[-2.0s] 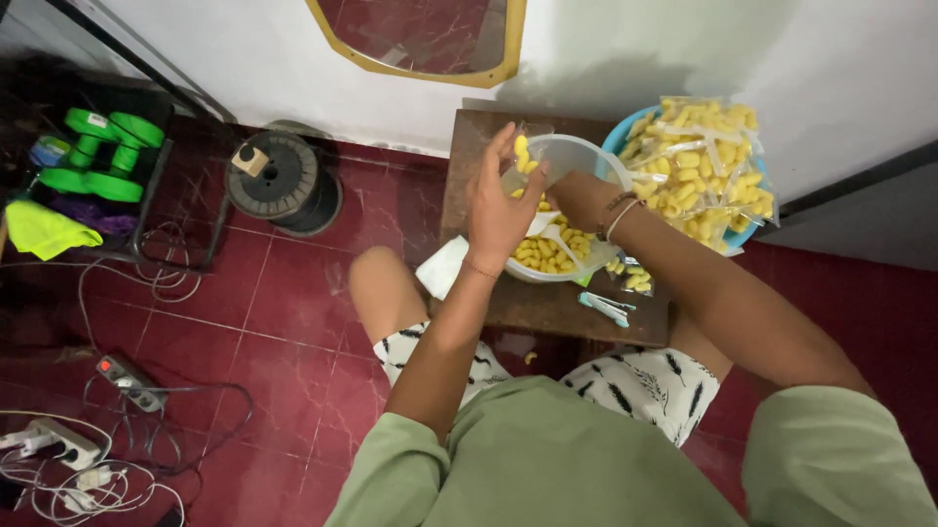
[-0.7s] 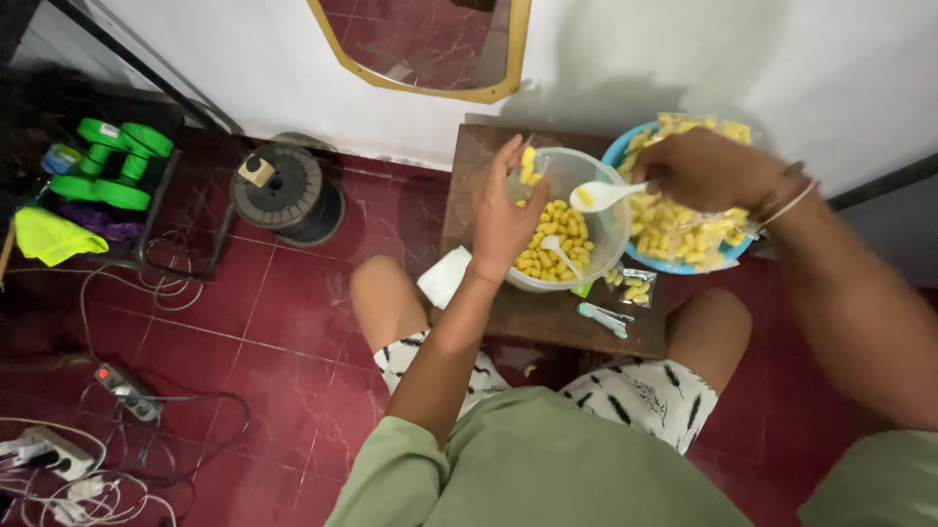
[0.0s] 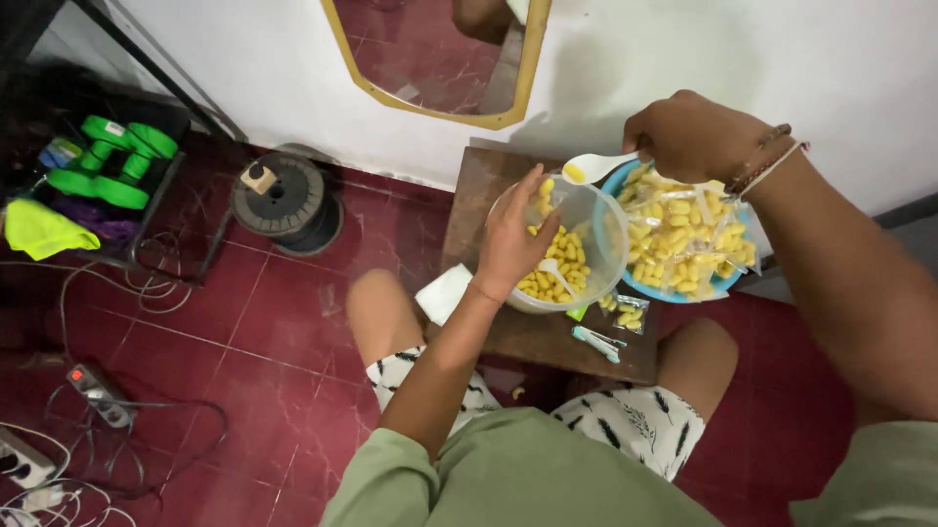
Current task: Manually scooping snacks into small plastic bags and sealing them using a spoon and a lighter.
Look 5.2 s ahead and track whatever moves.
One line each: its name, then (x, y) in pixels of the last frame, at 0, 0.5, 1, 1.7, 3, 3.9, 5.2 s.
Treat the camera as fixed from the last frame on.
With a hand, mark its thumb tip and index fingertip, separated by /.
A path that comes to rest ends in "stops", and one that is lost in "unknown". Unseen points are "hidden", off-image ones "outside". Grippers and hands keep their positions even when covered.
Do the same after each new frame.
large white plastic spoon: (594, 167) (592, 172) (581, 172) (561, 185) (540, 261) stops
small clear plastic snack bag: (545, 193) (547, 193) (550, 195) (542, 211) (535, 189) (562, 180) (557, 218)
left hand: (559, 211)/(540, 167) (556, 212)/(541, 165) (559, 214)/(547, 168) (533, 202)/(552, 177) (538, 174)/(538, 163) (557, 187)/(551, 167) (569, 205)/(561, 197)
right hand: (663, 146)/(631, 156) (657, 150)/(634, 163) (657, 161)/(616, 157) (613, 159)/(607, 167) (571, 193)/(564, 181) (565, 175)/(562, 174) (571, 185)/(575, 163)

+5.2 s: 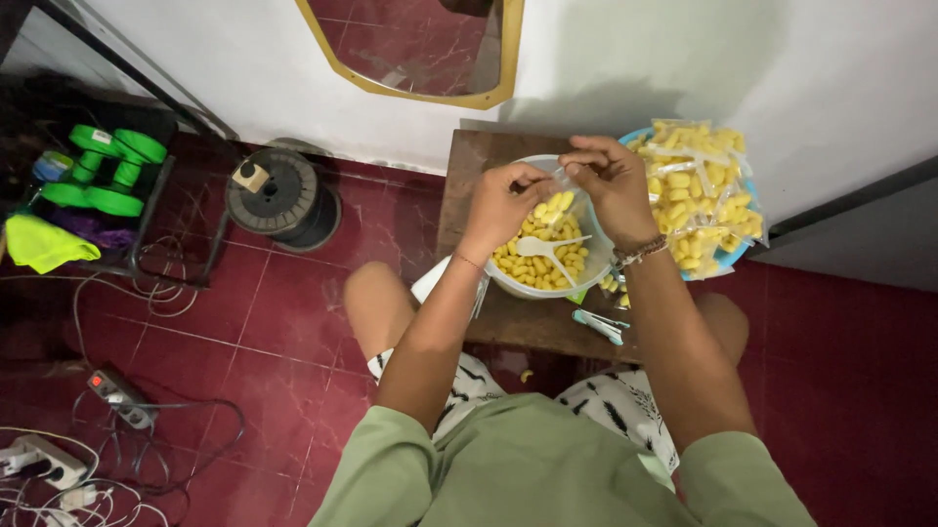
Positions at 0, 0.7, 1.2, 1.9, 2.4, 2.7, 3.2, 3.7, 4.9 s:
small clear plastic snack bag: (554, 201) (555, 177) (549, 188) (551, 180) (547, 175) (548, 173) (547, 179) (545, 179) (554, 193)
left hand: (566, 187)/(558, 179) (555, 178)/(549, 157) (543, 178)/(546, 167) (538, 172)/(529, 163) (537, 174)/(536, 151) (539, 172)/(541, 163) (539, 173)/(535, 169) (537, 178)/(540, 163) (548, 187)/(546, 183)
right hand: (566, 165)/(570, 141) (562, 162)/(561, 163) (553, 170)/(554, 162) (561, 168)/(576, 163) (558, 171)/(564, 153) (562, 168)/(568, 162) stops

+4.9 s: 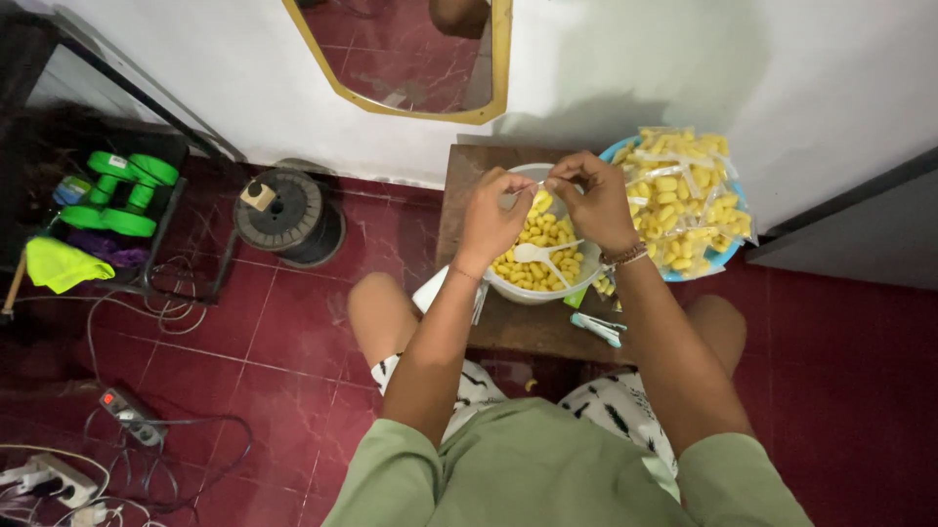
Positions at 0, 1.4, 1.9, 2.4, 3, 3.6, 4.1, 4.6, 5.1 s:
small clear plastic snack bag: (541, 198) (542, 197) (539, 204) (536, 206) (547, 205) (539, 210) (530, 210) (539, 196) (633, 124)
light blue stapler: (596, 328) (673, 289) (564, 146) (555, 164) (588, 153) (554, 166) (555, 162) (574, 186) (650, 98)
right hand: (548, 177)/(552, 170) (684, 273)/(668, 272) (557, 128)/(551, 161) (590, 132)/(547, 180) (615, 125)/(581, 166) (587, 134)/(547, 176) (579, 134)/(552, 181) (553, 189)/(553, 169) (652, 113)/(633, 76)

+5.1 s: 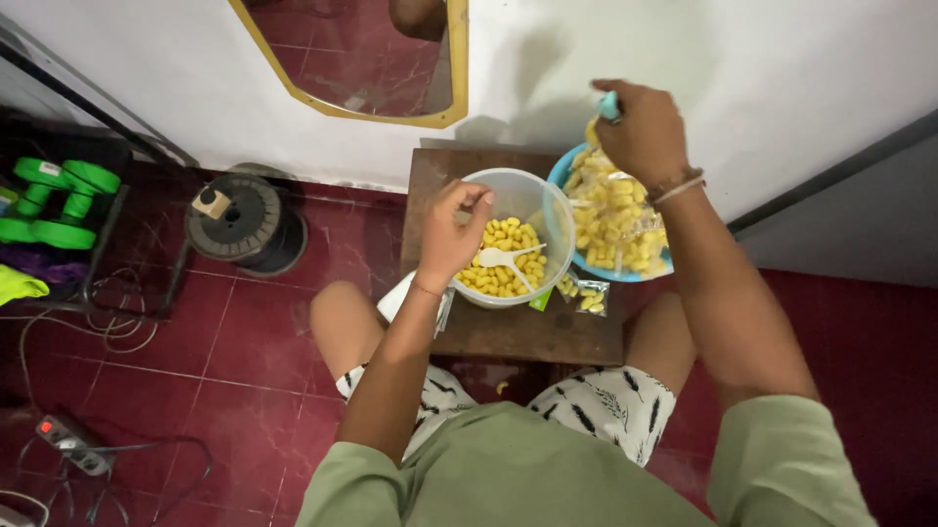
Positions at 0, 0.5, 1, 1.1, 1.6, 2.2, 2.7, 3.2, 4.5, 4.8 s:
small clear plastic snack bag: hidden hidden hidden hidden hidden hidden (421, 278) (507, 183) (505, 180) (466, 155)
light blue stapler: (608, 107) (552, 160) (612, 148) (635, 200) (552, 327) stops
left hand: (489, 196)/(492, 201) (482, 192)/(473, 202) (382, 196)/(404, 204) (339, 230)/(347, 208) (429, 298)/(425, 294) (428, 296)/(426, 303) (424, 266)/(424, 266) (504, 180)/(498, 168) (495, 175)/(498, 170) (458, 161)/(456, 159)
right hand: (611, 121)/(592, 85) (551, 171)/(571, 171) (588, 156)/(611, 154) (602, 209)/(613, 188) (551, 335)/(543, 318) (563, 296)/(556, 291) (471, 264)/(467, 243) (506, 160)/(512, 169) (510, 182)/(513, 178) (513, 194)/(495, 188)

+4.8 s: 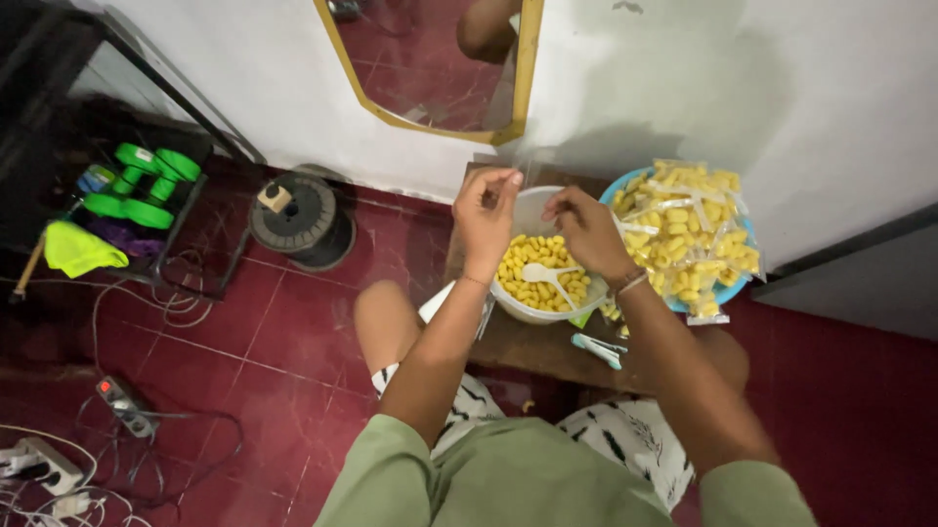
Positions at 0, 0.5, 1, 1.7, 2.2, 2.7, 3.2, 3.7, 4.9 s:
large white plastic spoon: (541, 272) (536, 273) (535, 267) (536, 260) (531, 267) (531, 274) (530, 273) (532, 264) (575, 202)
small clear plastic snack bag: (525, 170) (534, 214) (541, 213) (542, 210) (543, 208) (544, 208) (542, 210) (533, 207) (541, 225)
left hand: (516, 175)/(514, 173) (540, 215)/(532, 213) (538, 211)/(531, 210) (539, 211)/(529, 210) (538, 208)/(531, 208) (538, 209)/(530, 208) (534, 207)/(529, 208) (528, 203)/(522, 202) (550, 220)/(546, 208)
right hand: (565, 211)/(547, 205) (553, 297)/(564, 275) (564, 267)/(571, 266) (554, 247)/(565, 255) (550, 263)/(557, 263) (537, 265)/(556, 271) (537, 272)/(550, 271) (554, 251)/(556, 252) (615, 181)/(618, 189)

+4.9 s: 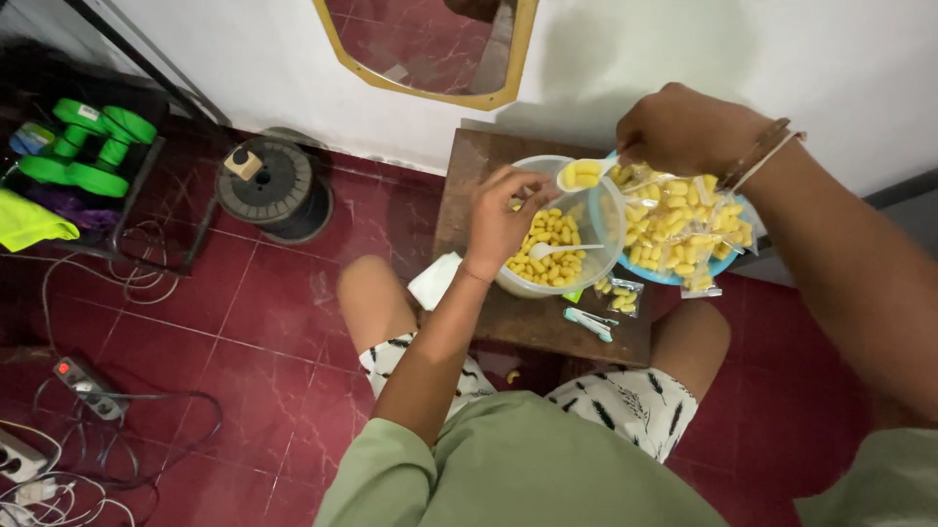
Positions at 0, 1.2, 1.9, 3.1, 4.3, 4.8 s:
large white plastic spoon: (583, 174) (560, 172) (543, 221) (528, 242) (573, 164) (574, 161)
small clear plastic snack bag: (545, 198) (532, 196) (518, 185) (520, 187) (528, 197) (529, 197)
left hand: (554, 193)/(551, 180) (555, 205)/(538, 151) (547, 183)/(511, 179) (548, 184)/(514, 184) (557, 202)/(538, 180) (560, 201)/(535, 186)
right hand: (625, 153)/(625, 161) (610, 158)/(612, 172) (572, 210)/(570, 214) (551, 232)/(551, 223) (625, 136)/(602, 145) (625, 131)/(606, 144)

